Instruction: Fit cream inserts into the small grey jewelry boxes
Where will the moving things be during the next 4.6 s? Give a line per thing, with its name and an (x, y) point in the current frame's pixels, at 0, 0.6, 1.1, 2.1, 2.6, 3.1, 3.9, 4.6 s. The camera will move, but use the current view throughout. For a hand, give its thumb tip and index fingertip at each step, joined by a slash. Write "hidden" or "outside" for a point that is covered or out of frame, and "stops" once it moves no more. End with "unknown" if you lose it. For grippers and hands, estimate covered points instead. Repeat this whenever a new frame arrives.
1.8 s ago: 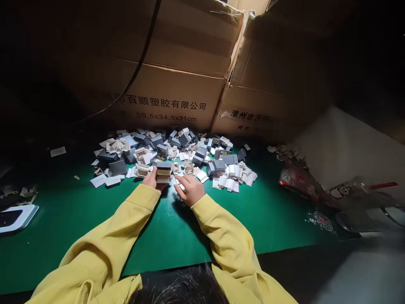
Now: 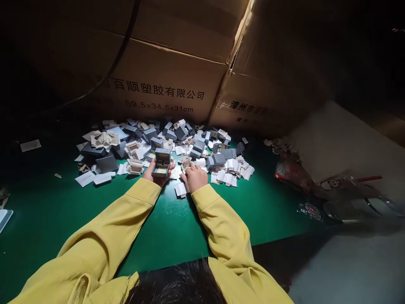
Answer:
small grey jewelry box: (162, 164) (169, 167) (168, 165) (179, 171) (180, 171) (181, 171) (181, 170) (177, 170)
left hand: (155, 159)/(167, 159) (161, 163)/(173, 162) (161, 163)/(173, 161) (174, 168)/(178, 167) (176, 170)/(179, 167) (176, 170)/(178, 169) (176, 171)/(175, 170) (172, 166)/(175, 165)
right hand: (182, 174)/(185, 174) (181, 171)/(184, 174) (187, 172)/(187, 174) (177, 175)/(176, 177) (179, 178)/(177, 181) (180, 181)/(177, 182) (177, 173)/(180, 176) (189, 166)/(184, 165)

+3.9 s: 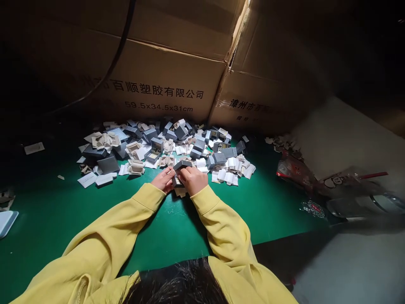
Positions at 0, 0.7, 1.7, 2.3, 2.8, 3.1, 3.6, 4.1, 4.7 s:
small grey jewelry box: (182, 170) (178, 170) (158, 163) (174, 168) (179, 171) (180, 172) (181, 172) (181, 174) (175, 169)
left hand: (177, 170)/(176, 170) (172, 165)/(176, 164) (154, 161)/(167, 159) (167, 166)/(177, 165) (174, 169)/(180, 165) (175, 169)/(179, 165) (176, 169)/(179, 168) (176, 169)/(182, 169) (169, 166)/(175, 165)
right hand: (178, 173)/(181, 176) (190, 166)/(184, 165) (178, 172)/(177, 171) (191, 165)/(194, 161) (185, 166)/(184, 167) (185, 166)/(182, 167) (185, 167)/(182, 168) (187, 167)/(189, 167) (189, 169)/(195, 172)

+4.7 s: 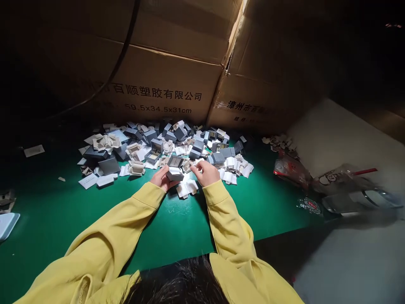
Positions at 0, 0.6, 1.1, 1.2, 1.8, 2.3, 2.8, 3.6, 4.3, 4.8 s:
cream folded insert with tabs: (187, 188) (187, 188) (187, 188) (187, 188) (187, 188) (187, 188) (188, 179) (184, 180) (191, 166) (186, 169)
left hand: (169, 167)/(175, 165) (162, 165)/(173, 162) (163, 165)/(173, 163) (163, 165)/(173, 163) (164, 165)/(173, 162) (164, 165)/(173, 162) (164, 165)/(174, 163) (169, 168)/(178, 164) (173, 168)/(177, 165) (179, 172)/(176, 166)
right hand: (189, 169)/(195, 172) (196, 168)/(196, 172) (202, 176)/(200, 179) (204, 175)/(201, 177) (202, 180)/(198, 175) (204, 171)/(201, 177) (187, 191)/(191, 181) (185, 187)/(181, 174) (189, 174)/(192, 164) (180, 177)/(184, 168)

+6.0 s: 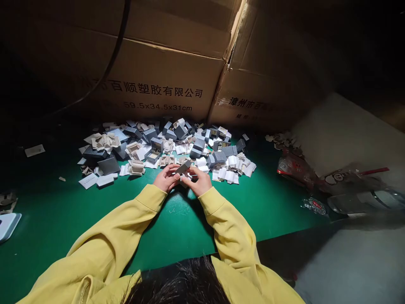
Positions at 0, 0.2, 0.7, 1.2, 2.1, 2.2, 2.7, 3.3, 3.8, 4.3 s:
left hand: (182, 173)/(178, 167) (182, 173)/(179, 167) (182, 175)/(180, 169) (182, 176)/(180, 169) (174, 169)/(172, 165) (173, 167)/(172, 164) (173, 167)/(173, 164) (171, 168)/(173, 161) (176, 170)/(176, 159) (177, 172)/(175, 160)
right hand: (180, 178)/(182, 171) (183, 176)/(184, 171) (181, 180)/(179, 176) (180, 178)/(178, 177) (173, 182)/(173, 173) (175, 180)/(173, 171) (182, 177)/(177, 174) (182, 178)/(180, 172) (182, 177)/(180, 169) (186, 176)/(182, 173)

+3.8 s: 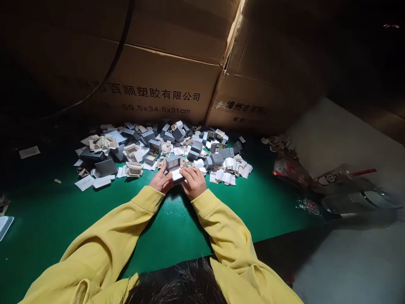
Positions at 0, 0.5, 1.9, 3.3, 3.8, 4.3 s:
small grey jewelry box: (175, 170) (176, 169) (219, 148) hidden hidden hidden
small grey jewelry box: hidden hidden hidden (178, 170) (179, 173) (166, 179)
left hand: (174, 172)/(174, 161) (175, 173)/(174, 162) (215, 154)/(221, 146) (183, 184)/(182, 183) (179, 180)/(169, 183) (163, 180)/(171, 179)
right hand: (180, 178)/(178, 171) (184, 177)/(180, 175) (231, 154)/(229, 148) (184, 168)/(182, 170) (180, 169)/(178, 174) unknown

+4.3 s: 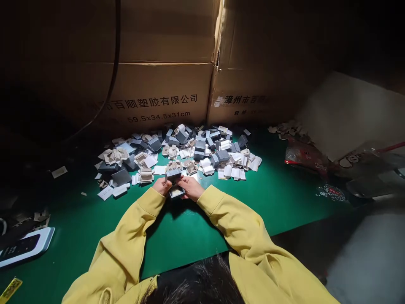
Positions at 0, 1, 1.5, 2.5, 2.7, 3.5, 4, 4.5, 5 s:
cream creased insert: hidden (200, 169) (186, 175) (180, 182) (180, 182) (181, 185) (180, 184) stops
left hand: (171, 182)/(181, 181) (164, 168)/(181, 171) (169, 169)/(182, 172) (174, 172)/(185, 175) (174, 173)/(185, 174) (175, 175)/(185, 176) (177, 175)/(185, 176) (178, 175)/(183, 175) (174, 173)/(183, 173)

